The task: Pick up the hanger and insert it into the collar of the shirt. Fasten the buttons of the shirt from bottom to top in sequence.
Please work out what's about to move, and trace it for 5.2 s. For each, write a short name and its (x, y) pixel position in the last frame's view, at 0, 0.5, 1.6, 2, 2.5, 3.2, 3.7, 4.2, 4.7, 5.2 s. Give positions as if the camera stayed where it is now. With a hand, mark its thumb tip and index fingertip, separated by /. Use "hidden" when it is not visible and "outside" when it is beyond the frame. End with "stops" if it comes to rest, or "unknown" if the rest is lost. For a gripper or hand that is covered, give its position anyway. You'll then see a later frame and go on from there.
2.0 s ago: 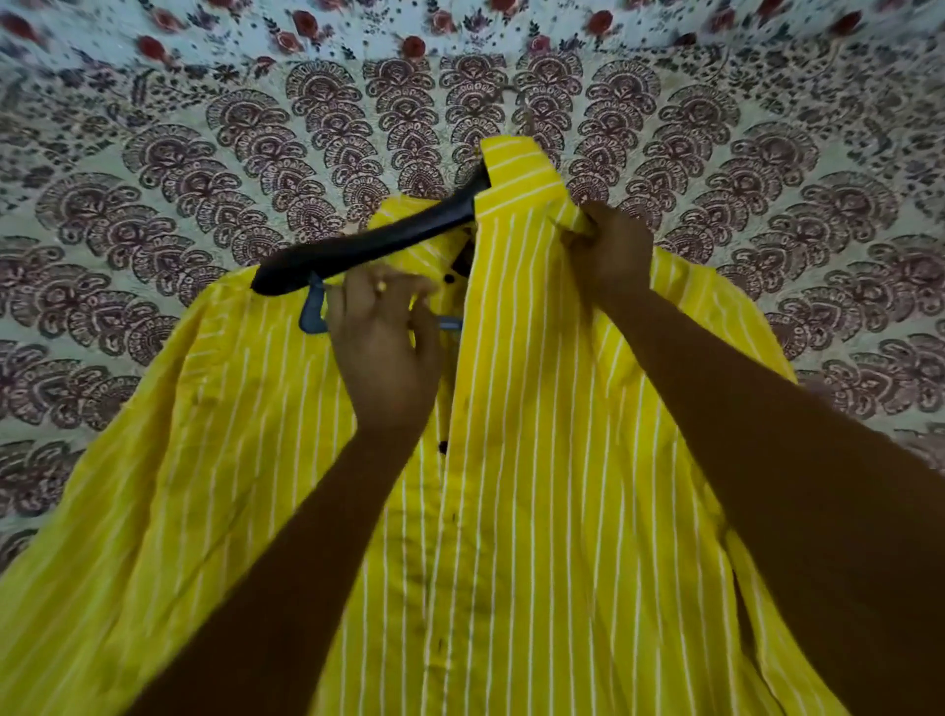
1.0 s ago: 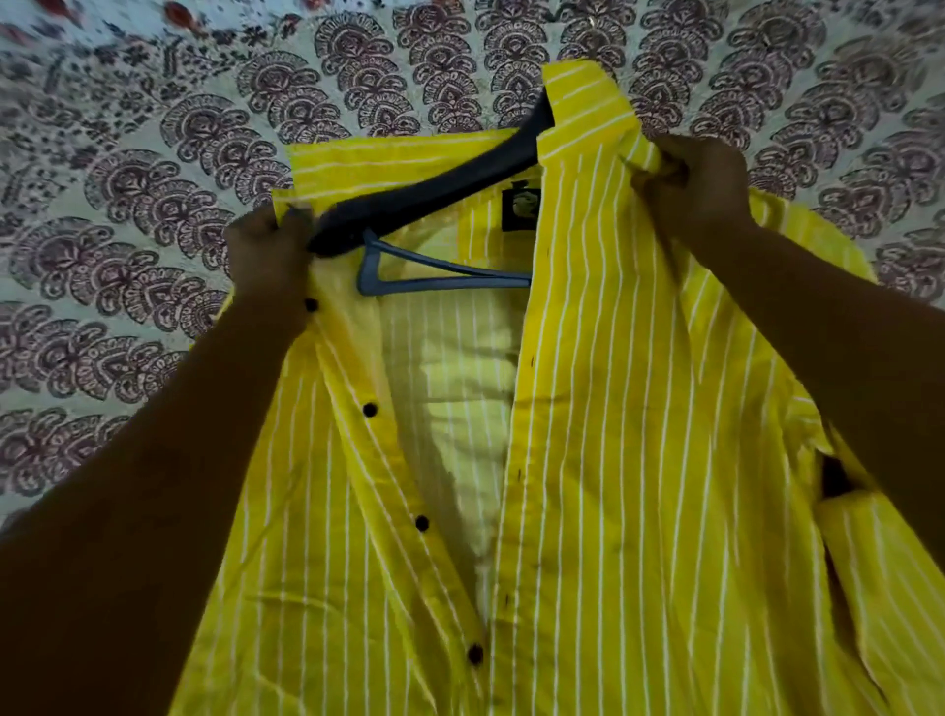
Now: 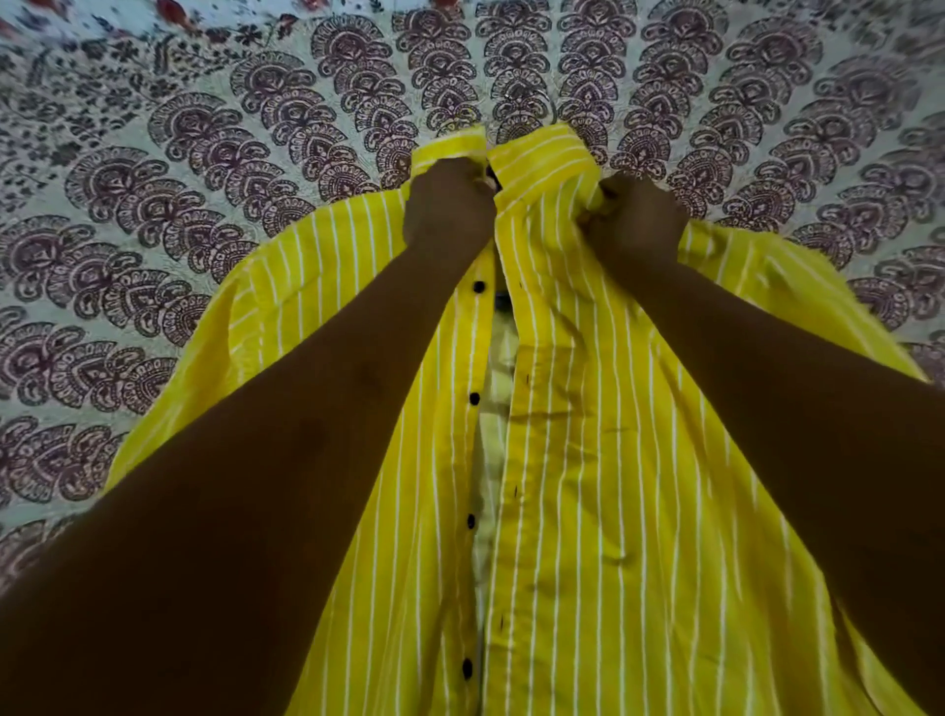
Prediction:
yellow striped shirt: (499, 517) (495, 558) (521, 629) (512, 607) (509, 658) outside outside outside outside outside
left hand: (483, 171)/(472, 165) (479, 510)/(476, 478) outside/(488, 636) outside outside outside outside outside outside outside
right hand: (592, 208)/(602, 187) (513, 563)/(519, 499) outside outside outside outside outside outside outside outside

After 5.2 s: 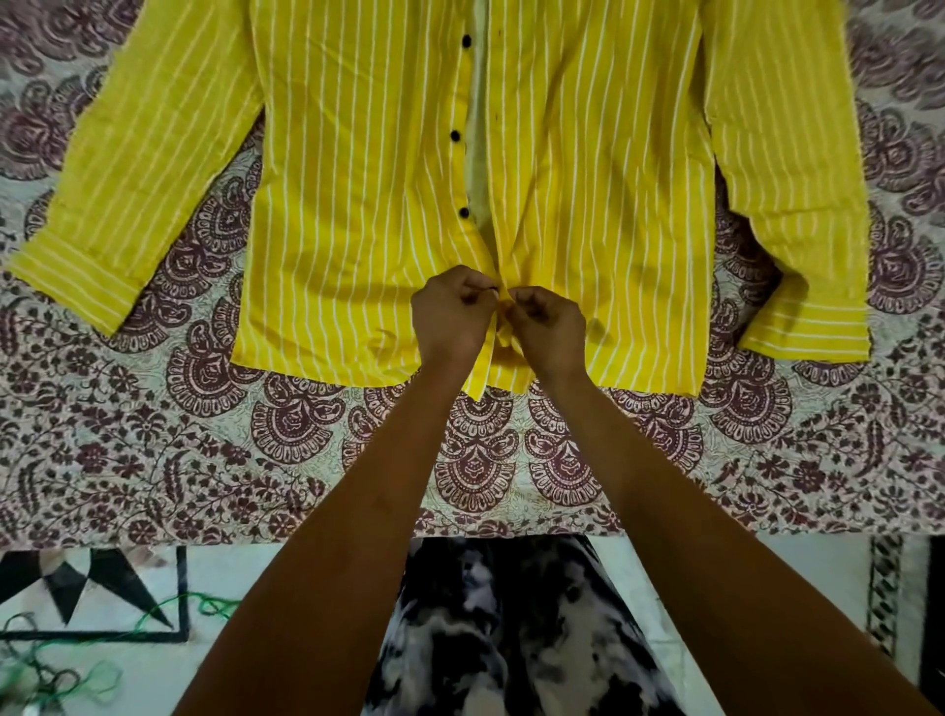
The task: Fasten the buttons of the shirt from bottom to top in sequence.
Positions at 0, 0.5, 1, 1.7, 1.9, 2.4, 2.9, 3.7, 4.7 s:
yellow striped shirt: (484, 96) (486, 97) (485, 96) (485, 101) (486, 103) (484, 102) (479, 95) (486, 82) (490, 76)
left hand: (488, 293)/(490, 286) (491, 301)/(490, 296) (483, 305)/(485, 297) (489, 290)/(483, 287) (488, 294)/(483, 291) (468, 300)/(467, 293) (454, 292)/(459, 282) (473, 212)/(472, 204) (482, 209)/(483, 207)
right hand: (510, 307)/(505, 297) (507, 310)/(500, 297) (512, 304)/(494, 302) (497, 301)/(493, 296) (495, 306)/(493, 295) (489, 302)/(480, 307) (482, 303)/(486, 300) (504, 214)/(498, 209) (499, 221)/(500, 213)

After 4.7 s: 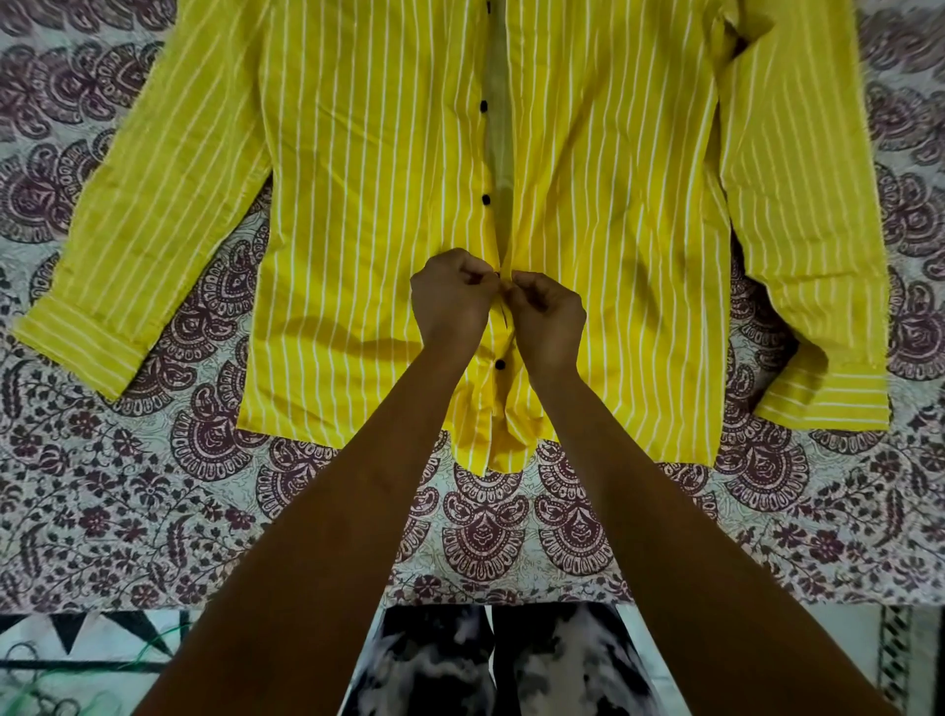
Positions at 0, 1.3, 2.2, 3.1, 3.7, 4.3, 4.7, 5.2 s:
yellow striped shirt: (502, 148) (498, 147) (496, 123) (514, 138) stops
left hand: (492, 277)/(494, 275) (495, 279)/(494, 280) (471, 212)/(477, 210) (499, 207)/(502, 207) (510, 207)/(506, 200) (515, 196)/(517, 189) (510, 200)/(520, 193) (514, 195)/(510, 191)
right hand: (510, 287)/(511, 277) (505, 289)/(501, 289) (484, 253)/(510, 215) (531, 206)/(540, 197) (528, 213)/(527, 201) (530, 214)/(530, 204) (534, 206)/(524, 199) (515, 209)/(516, 202)

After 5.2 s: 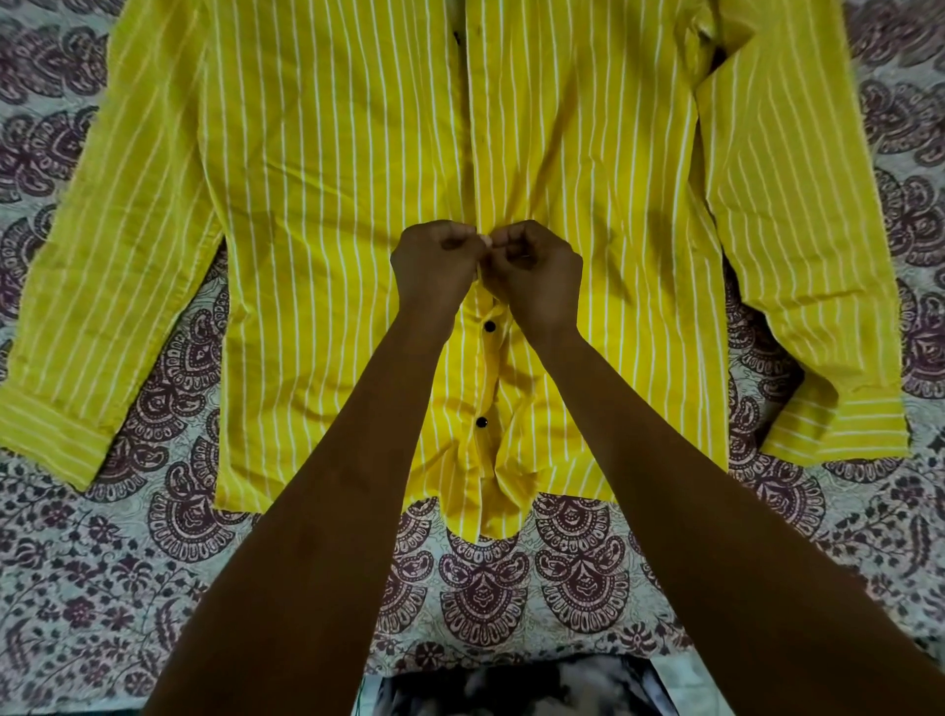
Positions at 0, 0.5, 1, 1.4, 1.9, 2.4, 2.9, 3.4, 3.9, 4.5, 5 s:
left hand: (484, 240)/(480, 235) (476, 231)/(473, 231) (472, 240)/(472, 226) (458, 226)/(463, 220) (457, 154)/(470, 142) (476, 141)/(479, 138) (482, 145)/(493, 140) (476, 143)/(490, 132) (477, 140)/(480, 131) (465, 138)/(465, 136) (455, 36)/(463, 21)
right hand: (486, 254)/(487, 248) (483, 252)/(487, 249) (498, 251)/(488, 248) (489, 236)/(492, 232) (506, 157)/(513, 138) (501, 172)/(505, 147) (509, 160)/(497, 149) (492, 160)/(491, 145) (495, 148)/(491, 149) (485, 148)/(479, 145) (466, 102)/(480, 28)

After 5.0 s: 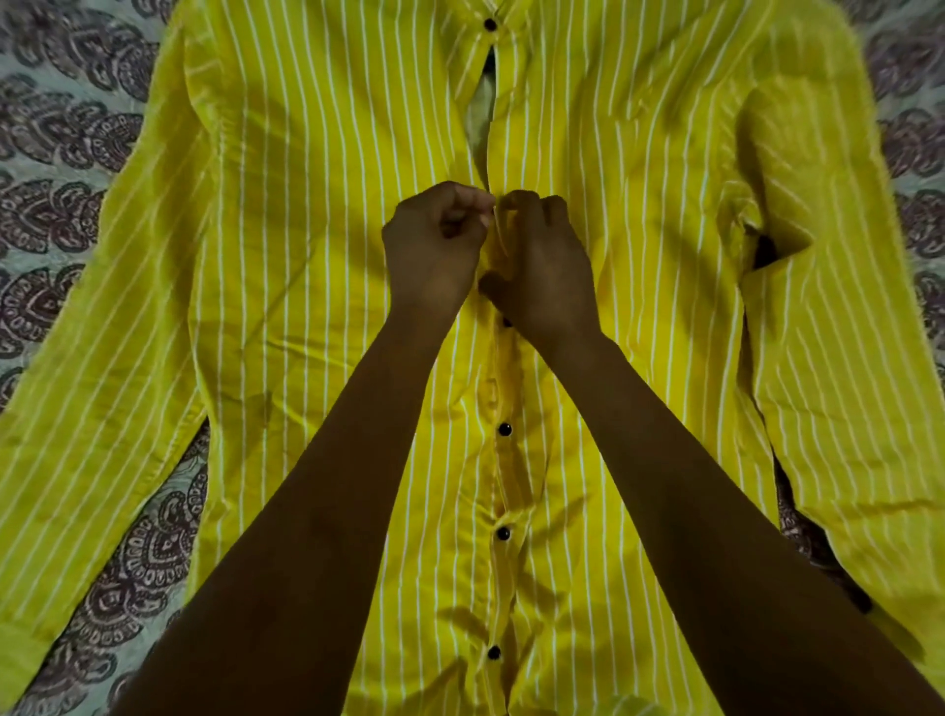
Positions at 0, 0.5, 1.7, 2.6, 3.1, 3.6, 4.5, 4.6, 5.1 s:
left hand: (481, 223)/(490, 207) (500, 213)/(492, 212) (499, 202)/(491, 206) (501, 208)/(503, 217) (499, 205)/(508, 229) (505, 208)/(509, 213) (518, 200)/(513, 229) (504, 204)/(501, 221) (500, 202)/(500, 204)
right hand: (488, 278)/(507, 207) (516, 215)/(521, 221) (527, 231)/(520, 219) (526, 230)/(513, 221) (504, 228)/(510, 215) stops

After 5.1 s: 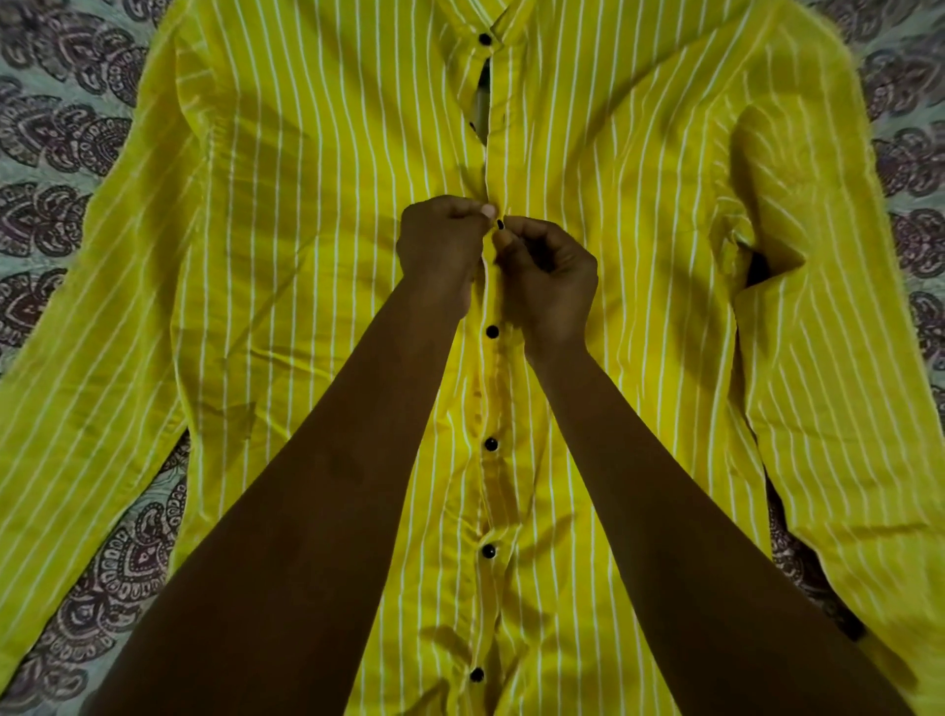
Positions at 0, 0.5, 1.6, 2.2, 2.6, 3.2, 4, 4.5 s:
left hand: (491, 212)/(492, 214) (494, 211)/(468, 216) (482, 203)/(481, 205) (456, 114)/(470, 101) (472, 100)/(453, 112) (479, 100)/(477, 99) (507, 111)/(505, 120) (504, 99)/(497, 115)
right hand: (500, 238)/(501, 226) (509, 235)/(502, 237) (500, 216)/(493, 223) (467, 170)/(495, 114) (525, 130)/(530, 124) (510, 127)/(514, 113) (524, 123)/(510, 120) (499, 125)/(505, 116)

